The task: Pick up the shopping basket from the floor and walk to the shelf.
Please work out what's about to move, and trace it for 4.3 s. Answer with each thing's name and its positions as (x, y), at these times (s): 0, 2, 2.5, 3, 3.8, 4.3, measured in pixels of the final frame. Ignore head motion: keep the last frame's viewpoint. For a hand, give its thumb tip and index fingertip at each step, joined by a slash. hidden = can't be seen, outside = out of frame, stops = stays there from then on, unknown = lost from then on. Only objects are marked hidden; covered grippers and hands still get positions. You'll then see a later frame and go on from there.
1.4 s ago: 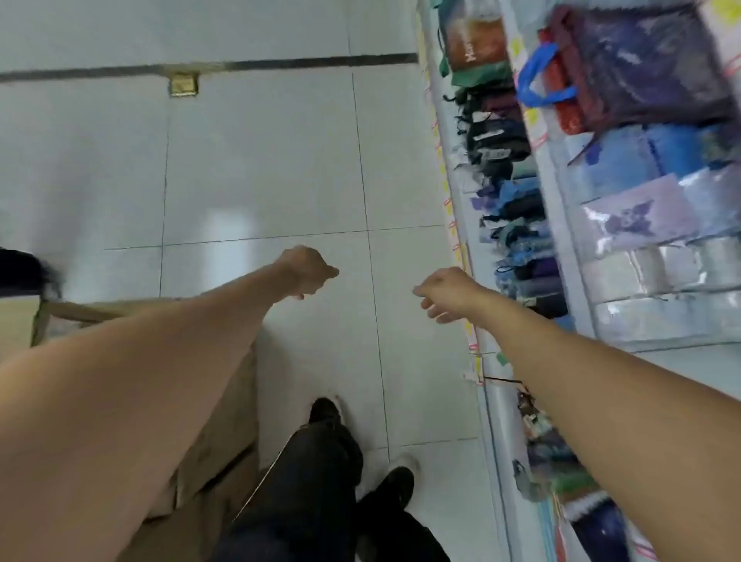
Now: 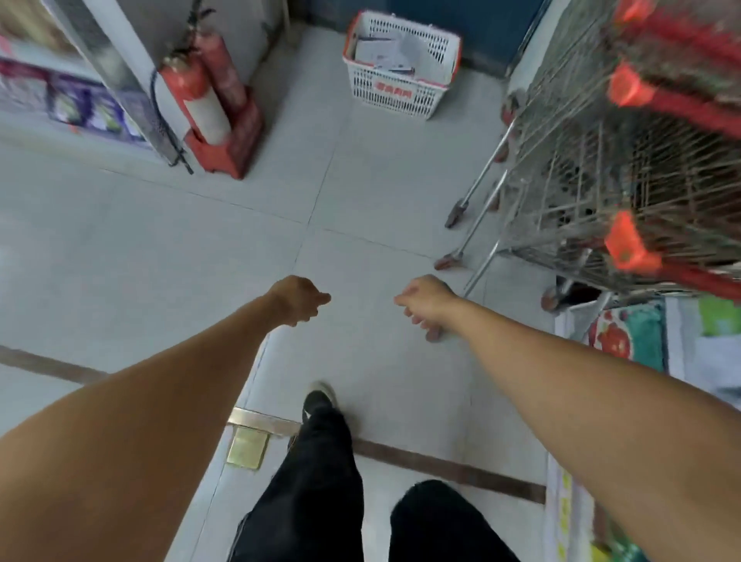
white shopping basket with orange handles: (401, 66) outside outside (371, 150) outside outside
white notebook with a faint drawing: (415, 54) (434, 0) (451, 4) (369, 174) outside outside
white notebook with purple cartoon pattern: (376, 52) outside outside (390, 131) outside outside
dark purple notebook with flowers: hidden (389, 20) (432, 32) (418, 180) outside outside
pale green notebook with a robed figure: hidden (402, 19) (446, 44) (420, 203) outside outside
right hand: (396, 302)/(400, 306) (459, 51)/(456, 57) (433, 111)/(427, 108) (316, 273)/(309, 265) outside outside

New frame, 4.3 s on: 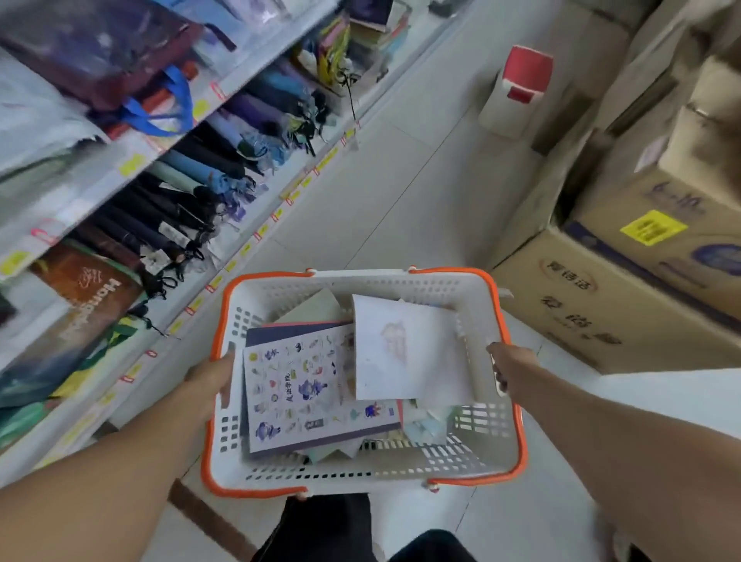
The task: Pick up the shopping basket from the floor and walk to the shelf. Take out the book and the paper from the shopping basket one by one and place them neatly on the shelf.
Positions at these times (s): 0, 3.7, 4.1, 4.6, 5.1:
white shopping basket with orange handles: (365, 382) (434, 101) stops
white notebook with a faint drawing: (411, 350) (437, 65) (433, 79) (428, 62) (451, 53)
white notebook with purple cartoon pattern: (313, 388) (447, 111) (445, 119) stops
dark purple notebook with flowers: (289, 334) (430, 101) (428, 108) stops
pale green notebook with a robed figure: (315, 308) (420, 99) (469, 108) stops
left hand: (233, 338)/(236, 375) (441, 110)/(437, 127) (444, 83)/(438, 96) (427, 66)/(423, 74) (446, 37)/(437, 41)
right hand: (489, 350)/(492, 360) (433, 44)/(431, 44) (435, 81)/(407, 91) (409, 59)/(402, 70) (429, 31)/(431, 29)

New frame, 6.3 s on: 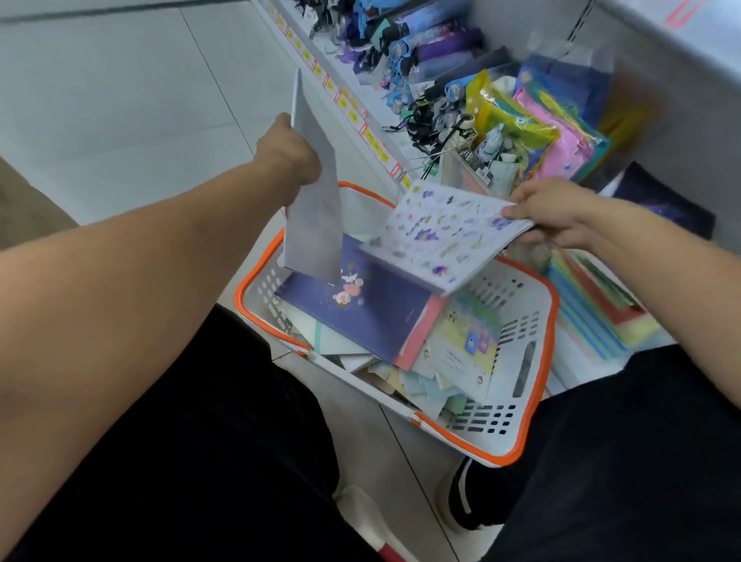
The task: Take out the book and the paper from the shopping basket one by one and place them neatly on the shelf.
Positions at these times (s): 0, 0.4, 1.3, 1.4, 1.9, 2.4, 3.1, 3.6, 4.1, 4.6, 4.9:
white notebook with a faint drawing: (313, 191) (413, 180) outside outside hidden hidden hidden hidden hidden hidden hidden
white notebook with purple cartoon pattern: (446, 234) (441, 106) outside outside outside outside outside outside hidden hidden hidden
dark purple notebook with flowers: (357, 298) (357, 298) hidden hidden hidden hidden hidden hidden (375, 291) (363, 293) (378, 276)
left hand: (308, 157)/(300, 134) (357, 45)/(401, 90) outside outside outside outside outside outside (374, 256)/(366, 268) (353, 309)/(348, 315) (362, 269)/(367, 271)
right hand: (502, 211)/(504, 208) (500, 151)/(511, 151) outside outside outside outside outside outside (401, 245)/(427, 252) (424, 292)/(435, 292) (436, 292)/(430, 294)

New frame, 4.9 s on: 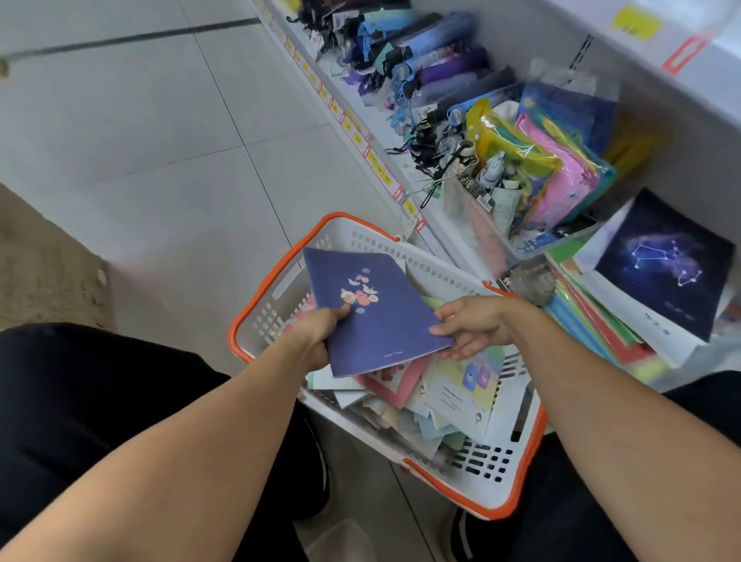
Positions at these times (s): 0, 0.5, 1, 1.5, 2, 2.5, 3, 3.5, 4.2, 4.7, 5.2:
dark purple notebook with flowers: (370, 313) (295, 240) (360, 216) (498, 153) outside hidden hidden hidden hidden hidden hidden
pink cartoon notebook: (391, 377) (379, 334) (454, 168) outside outside outside outside outside outside stops
pale green notebook with a robed figure: (333, 379) (333, 379) (333, 379) (333, 379) (333, 379) (333, 379) (333, 379) (333, 379) (333, 379) (366, 321) (376, 300)
left hand: (354, 308)/(359, 309) (277, 246)/(280, 235) (335, 202)/(349, 187) (465, 34)/(467, 28) outside outside outside outside outside (340, 337)/(320, 343) (350, 293)/(342, 322)
right hand: (429, 332)/(423, 333) (428, 307)/(432, 313) (519, 193)/(515, 191) (609, 58)/(588, 55) outside outside outside outside outside (389, 337)/(413, 347) (396, 294)/(388, 293)

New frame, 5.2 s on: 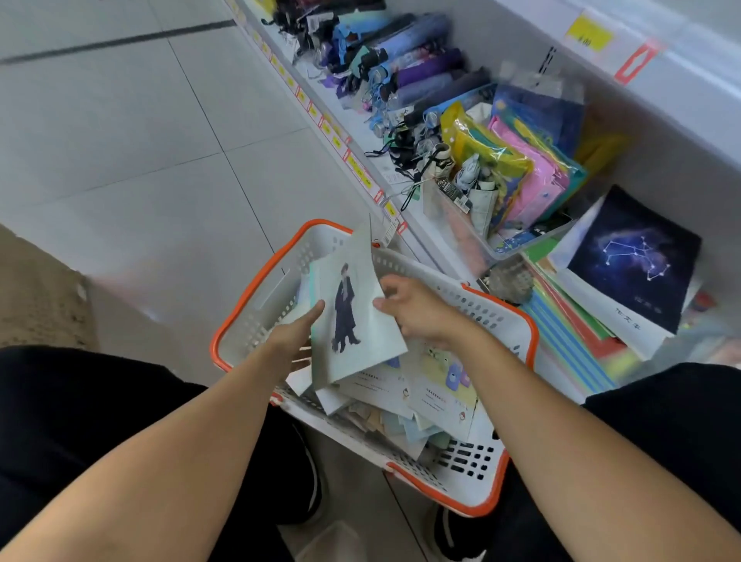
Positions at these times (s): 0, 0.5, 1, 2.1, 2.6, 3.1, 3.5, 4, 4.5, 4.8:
pale green notebook with a robed figure: (351, 311) (466, 22) outside outside outside outside outside outside stops
small green booklet with blue and purple bears: (446, 388) (446, 388) (446, 388) (446, 388) (446, 388) (446, 388) (446, 388) (446, 388) (449, 369) (418, 366)
left hand: (329, 302)/(324, 329) (409, 1)/outside outside outside outside outside outside (435, 123)/(445, 126) (355, 370)/(329, 338) (405, 350)/(387, 357)
right hand: (374, 302)/(366, 301) (540, 56)/(528, 20) outside outside outside outside outside (538, 51)/(532, 68) (394, 380)/(448, 366) (424, 389)/(427, 381)

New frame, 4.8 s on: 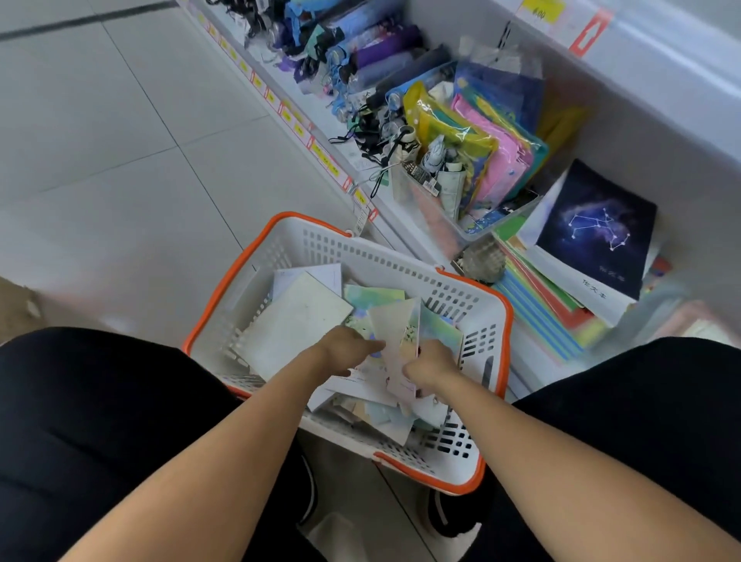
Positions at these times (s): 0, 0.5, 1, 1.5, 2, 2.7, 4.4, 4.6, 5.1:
small green booklet with blue and purple bears: (399, 353) (316, 300) (317, 295) (335, 299) hidden hidden hidden hidden hidden
small yellow booklet with blue and yellow bears: (438, 353) (420, 368) (422, 358) (353, 307) (366, 203) outside outside outside outside
left hand: (385, 340)/(367, 348) (330, 304)/(325, 312) (323, 293)/(321, 297) (341, 292)/(345, 304) (347, 185)/(349, 192) outside outside outside outside
right hand: (406, 375)/(409, 368) (392, 327)/(418, 324) (411, 357)/(411, 362) (353, 344)/(339, 323) (413, 227)/(404, 219) outside outside outside outside

